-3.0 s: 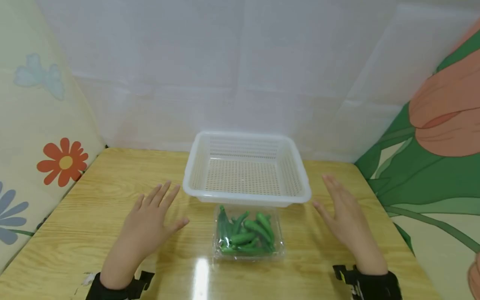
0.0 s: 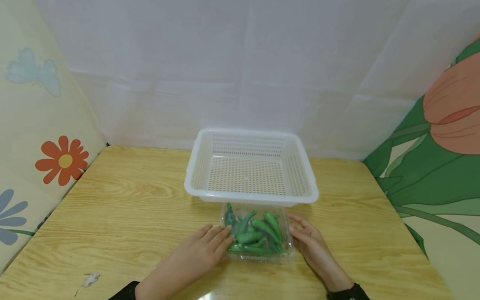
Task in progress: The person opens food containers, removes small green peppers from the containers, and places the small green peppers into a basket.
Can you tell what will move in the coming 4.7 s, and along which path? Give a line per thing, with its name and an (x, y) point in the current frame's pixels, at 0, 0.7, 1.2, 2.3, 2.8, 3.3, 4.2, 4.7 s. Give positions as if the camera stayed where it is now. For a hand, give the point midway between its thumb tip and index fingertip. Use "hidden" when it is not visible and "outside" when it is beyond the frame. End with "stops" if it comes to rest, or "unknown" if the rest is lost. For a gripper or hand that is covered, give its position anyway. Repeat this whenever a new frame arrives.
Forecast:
left hand: (238, 245) (239, 245) (240, 245) (242, 247) (243, 247) (245, 243) (272, 249) (286, 250)

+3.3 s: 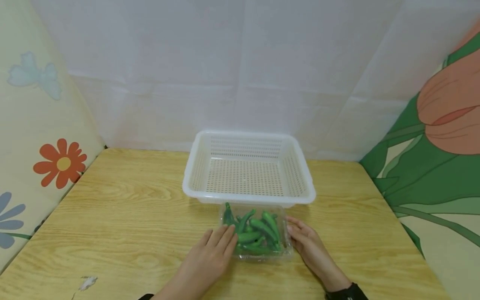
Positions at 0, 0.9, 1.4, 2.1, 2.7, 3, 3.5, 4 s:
left hand: (243, 244) (270, 249) (284, 250) (291, 249) (292, 243) (295, 247) stops

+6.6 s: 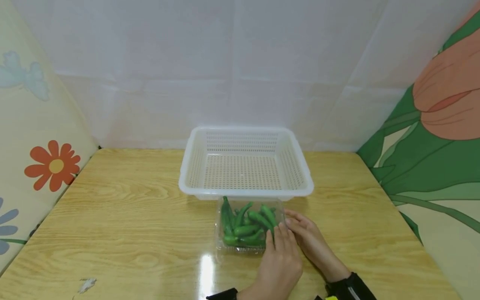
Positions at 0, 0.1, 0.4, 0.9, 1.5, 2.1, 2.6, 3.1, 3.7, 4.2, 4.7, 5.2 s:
clear plastic clamshell container of green peppers: (251, 226) (251, 226) (251, 226) (252, 226) (253, 228) (253, 231) (251, 233) (251, 239) (250, 251) (249, 253) (246, 255) (250, 256)
left hand: (303, 242) (303, 241) (299, 232) (282, 222) (270, 220) (267, 217) (261, 212) (260, 209) (252, 207) (240, 212) (230, 214) (220, 215)
right hand: (294, 216) (294, 216) (295, 216) (294, 216) (293, 219) (290, 223) (290, 224) (290, 226) (292, 226) (292, 224) (291, 230) (295, 225)

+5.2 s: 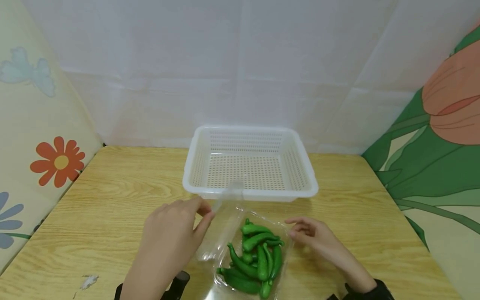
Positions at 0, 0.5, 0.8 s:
clear plastic clamshell container of green peppers: (252, 257) (264, 258) (270, 257)
left hand: (222, 216) (210, 225) (207, 229)
right hand: (298, 227) (304, 220) (309, 216)

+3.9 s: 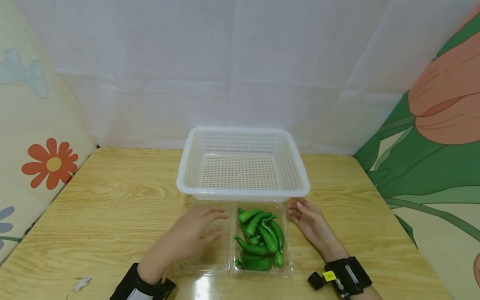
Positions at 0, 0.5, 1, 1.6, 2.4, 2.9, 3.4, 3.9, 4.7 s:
small curved green pepper: (249, 247) (249, 247) (249, 247) (249, 247) (249, 247) (249, 247) (240, 240) stops
left hand: (234, 224) (245, 220) (244, 214) (240, 214) (238, 216) (236, 225) stops
right hand: (306, 202) (306, 202) (305, 202) (298, 207) (278, 227) (262, 253) (258, 252) stops

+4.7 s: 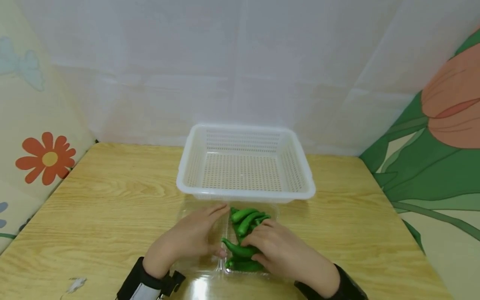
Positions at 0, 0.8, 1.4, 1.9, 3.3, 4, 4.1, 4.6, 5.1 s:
small curved green pepper: (239, 250) (242, 245) (248, 234) (250, 215) (276, 187) (268, 177) stops
right hand: (257, 255) (260, 249) (265, 235) (271, 216) (298, 190) (300, 189) (300, 190) (288, 201) (273, 221)

